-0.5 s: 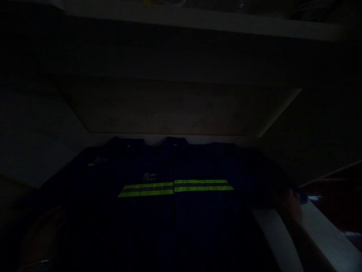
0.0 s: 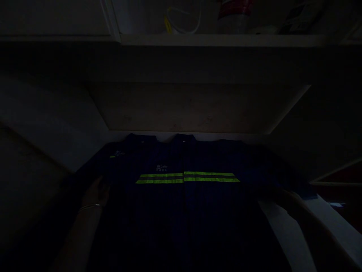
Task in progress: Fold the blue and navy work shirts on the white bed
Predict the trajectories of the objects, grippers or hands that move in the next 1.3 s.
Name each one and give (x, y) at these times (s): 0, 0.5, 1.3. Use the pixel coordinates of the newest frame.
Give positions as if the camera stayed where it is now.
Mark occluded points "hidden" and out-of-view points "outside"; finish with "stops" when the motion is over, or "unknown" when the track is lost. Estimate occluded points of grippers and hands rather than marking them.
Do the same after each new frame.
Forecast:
navy work shirt with yellow-green reflective stripes: hidden (184, 202) (185, 194)

